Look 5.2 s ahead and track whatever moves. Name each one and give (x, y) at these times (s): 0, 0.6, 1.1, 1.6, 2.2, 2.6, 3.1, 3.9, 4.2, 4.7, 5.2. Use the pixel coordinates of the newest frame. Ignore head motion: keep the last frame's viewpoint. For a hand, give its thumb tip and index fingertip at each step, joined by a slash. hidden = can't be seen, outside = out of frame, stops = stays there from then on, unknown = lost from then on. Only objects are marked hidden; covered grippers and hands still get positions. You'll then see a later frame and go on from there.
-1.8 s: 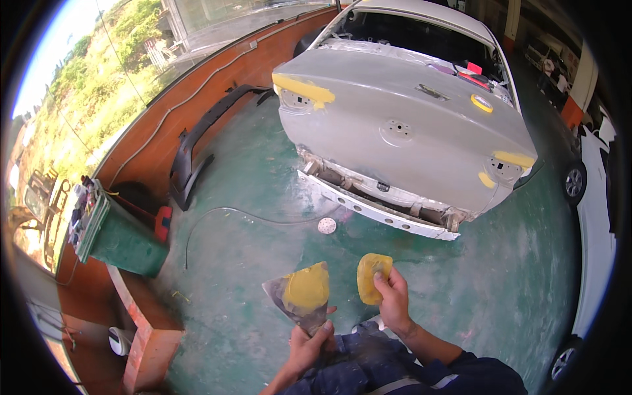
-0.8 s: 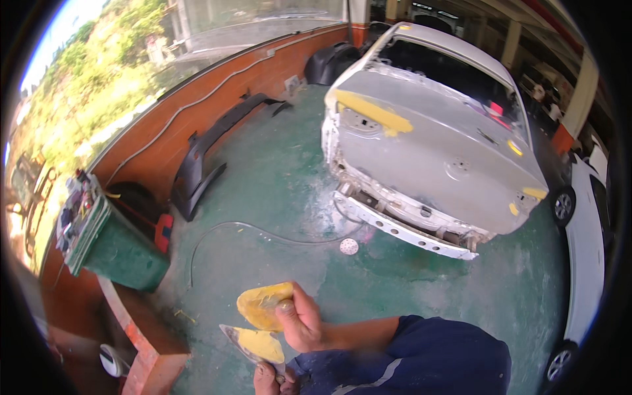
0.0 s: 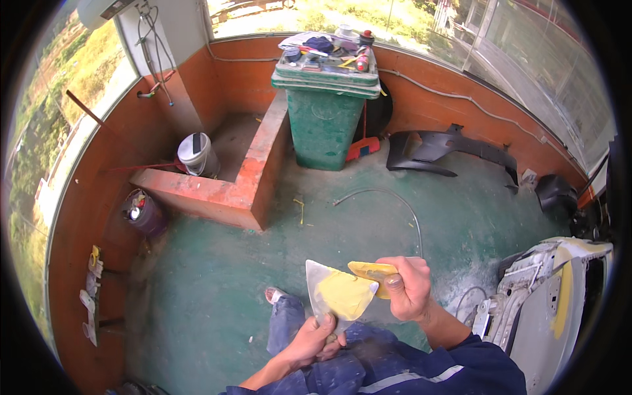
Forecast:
triangular metal putty knife: (336, 293) (211, 215) (184, 172) (217, 177) (330, 347) outside outside (526, 325) (517, 329) (519, 345) (518, 358)
yellow plastic spreader: (373, 275) (214, 173) (198, 124) (259, 165) (365, 337) outside outside (511, 356) (504, 360) (506, 375) (505, 384)
left hand: (326, 312)/(341, 342) (200, 229)/(220, 260) (174, 180)/(191, 205) (197, 181)/(201, 213) (308, 342)/(276, 349) outside outside (512, 355)/(510, 349) (506, 358)/(504, 352) (509, 372)/(506, 366) (506, 384)/(506, 379)
right hand: (386, 276)/(377, 267) (217, 161)/(219, 166) (202, 111)/(202, 123) (272, 154)/(252, 157) (368, 345)/(346, 338) outside outside unknown

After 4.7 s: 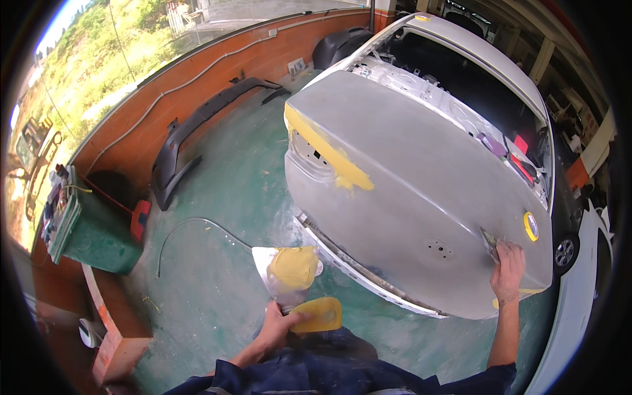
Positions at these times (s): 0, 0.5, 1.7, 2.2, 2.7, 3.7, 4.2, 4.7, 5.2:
triangular metal putty knife: (286, 272) (299, 290) (212, 331) (158, 365) (133, 356) (137, 321) (128, 344) (113, 324) (107, 333)
yellow plastic spreader: (316, 315) (320, 331) (201, 364) (148, 382) (134, 365) (122, 337) (103, 335) (93, 319) (86, 331)
rectangular metal scraper: (491, 245) (363, 297) outside (165, 393) (128, 366) (112, 353) (134, 354) (121, 358) (122, 352)
left hand: (307, 313)/(306, 303) (318, 333)/(319, 321) (195, 363)/(210, 351) (151, 391)/(161, 387) (133, 368)/(143, 363) (116, 332)/(132, 332) (108, 326)/(121, 350) (103, 318)/(105, 333) (91, 335)/(103, 339)
right hand: (499, 258)/(504, 243) (372, 298)/(370, 286) outside outside (129, 372)/(131, 368) (112, 360)/(118, 358) (135, 359)/(138, 353) (121, 365)/(123, 356) (121, 359)/(126, 353)

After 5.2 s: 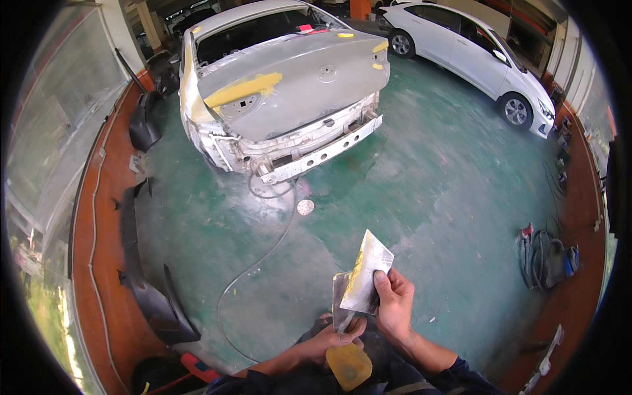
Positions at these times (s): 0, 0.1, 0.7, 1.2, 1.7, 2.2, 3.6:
triangular metal putty knife: (341, 301) (346, 321) (348, 307) (314, 277) (323, 275) (343, 260) (401, 297)
yellow plastic spreader: (349, 365) (352, 364) (354, 364) (336, 344) (322, 334) (329, 320) (368, 343)
rectangular metal scraper: (366, 272) (362, 273) (365, 269) (393, 264) (388, 290) (360, 294) (469, 280)
left hand: (352, 337)/(354, 335) (356, 337)/(357, 337) (358, 340)/(358, 334) (326, 319)/(335, 305) (324, 333)/(326, 303) (328, 303)/(336, 283) (384, 321)/(390, 317)
right hand: (378, 273)/(367, 271) (376, 275)/(364, 273) (376, 269)/(364, 270) (406, 264)/(393, 264) (398, 281)/(388, 272) (371, 294)/(375, 288) (478, 291)/(475, 283)

